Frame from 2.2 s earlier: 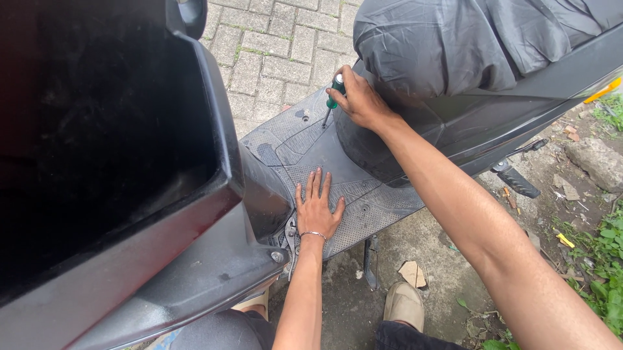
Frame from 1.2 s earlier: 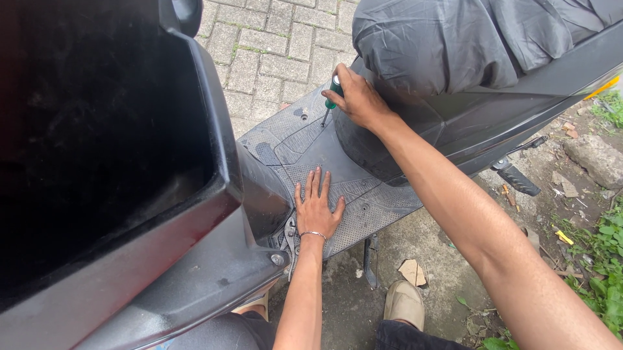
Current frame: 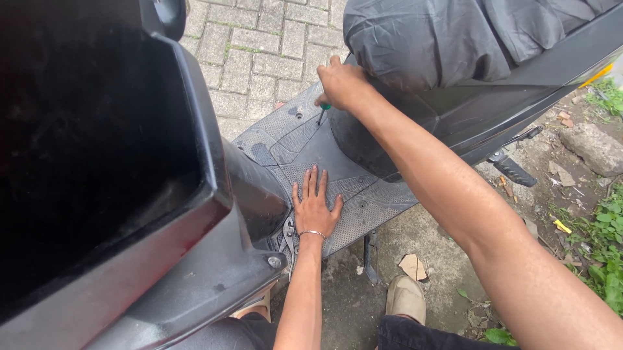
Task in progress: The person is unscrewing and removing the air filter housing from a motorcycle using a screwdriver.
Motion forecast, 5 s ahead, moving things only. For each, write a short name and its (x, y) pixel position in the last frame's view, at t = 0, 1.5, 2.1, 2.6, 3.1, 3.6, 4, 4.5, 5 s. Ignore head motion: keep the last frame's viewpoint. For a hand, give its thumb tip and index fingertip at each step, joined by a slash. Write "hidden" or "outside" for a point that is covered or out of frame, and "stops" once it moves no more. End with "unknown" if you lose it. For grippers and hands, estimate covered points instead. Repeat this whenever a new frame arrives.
right hand: (313, 105)/(326, 79) (316, 110)/(324, 80) (317, 107)/(324, 87) (311, 99)/(326, 92) (326, 110)/(338, 96) (324, 107)/(329, 89) (329, 118)/(322, 91) (322, 85)/(316, 83) (316, 107)/(316, 92)

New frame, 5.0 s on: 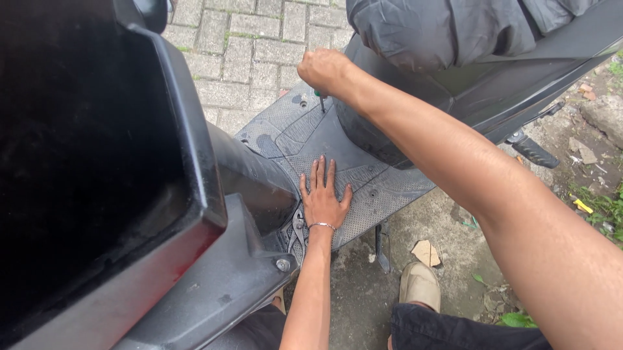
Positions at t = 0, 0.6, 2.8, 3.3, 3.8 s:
green-handled screwdriver: (320, 94) (321, 102) (401, 295) (395, 297) (407, 291)
right hand: (320, 94)/(320, 78) (314, 75)/(321, 81) (406, 307)/(410, 296) (401, 312)/(403, 295) (413, 303)/(413, 282)

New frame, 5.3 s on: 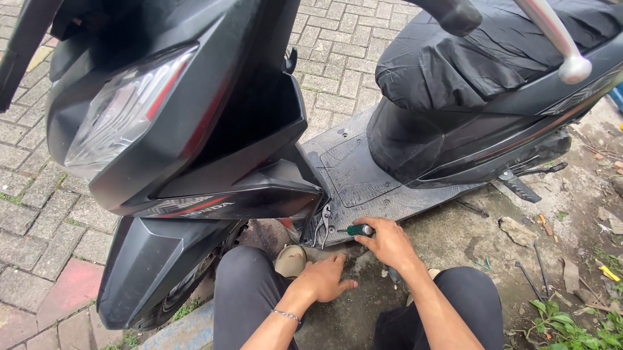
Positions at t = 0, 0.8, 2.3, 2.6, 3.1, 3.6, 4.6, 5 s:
green-handled screwdriver: (356, 230) (358, 233) (354, 222) (351, 224) (352, 225) (354, 224) (389, 223) (392, 249)
left hand: (357, 282)/(344, 253) (356, 284)/(341, 254) (357, 287)/(344, 259) (357, 286)/(343, 260) (354, 286)/(340, 259) (353, 284)/(339, 261) (368, 240)/(355, 246) (393, 235)/(384, 234)
right hand: (354, 239)/(353, 226) (357, 241)/(356, 227) (354, 231)/(351, 218) (352, 233)/(348, 218) (354, 233)/(350, 220) (356, 233)/(350, 220) (407, 202)/(396, 202) (378, 268)/(383, 265)

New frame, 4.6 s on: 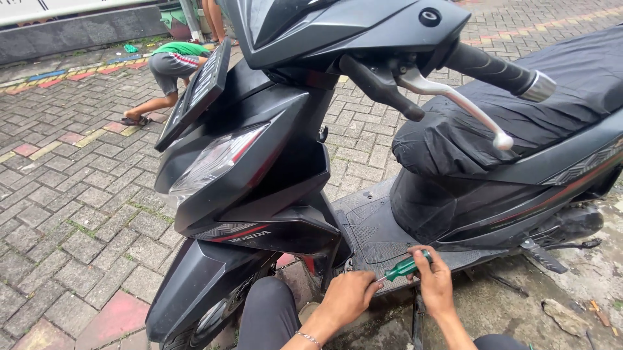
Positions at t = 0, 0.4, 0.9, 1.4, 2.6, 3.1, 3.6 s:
green-handled screwdriver: (399, 270) (402, 295) (463, 302) outside outside outside outside
left hand: (380, 284)/(368, 290) (399, 276)/(392, 275) outside outside (391, 273)/(377, 257) (385, 275)/(372, 261) (401, 280)/(377, 270)
right hand: (415, 252)/(407, 253) (389, 313)/(394, 311) (459, 320)/(444, 311) outside outside outside outside

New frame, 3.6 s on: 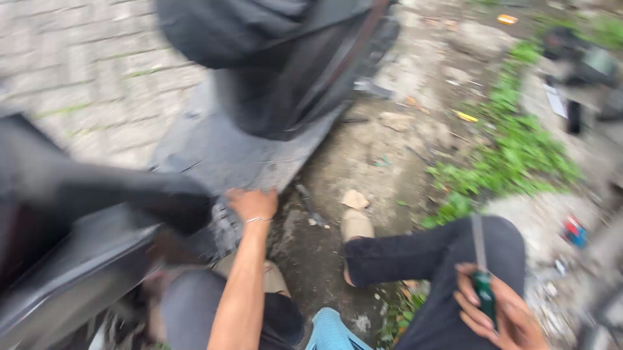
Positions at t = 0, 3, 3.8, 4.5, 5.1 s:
green-handled screwdriver: (482, 274) hidden (353, 172) (391, 336) (392, 101)
right hand: (514, 306)/(461, 269) (435, 199)/(424, 199) outside outside outside

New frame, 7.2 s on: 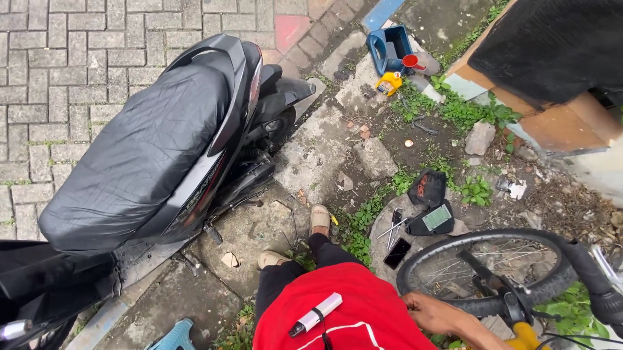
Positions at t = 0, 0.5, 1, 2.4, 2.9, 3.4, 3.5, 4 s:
green-handled screwdriver: hidden hidden outside (229, 346) outside outside outside (208, 328)
light blue plastic stool: (175, 337) (175, 337) (175, 337) (175, 337) outside outside (172, 341) (188, 309)
right hand: (404, 311)/(400, 316) (409, 344)/(420, 342) (392, 346)/(385, 329) unknown

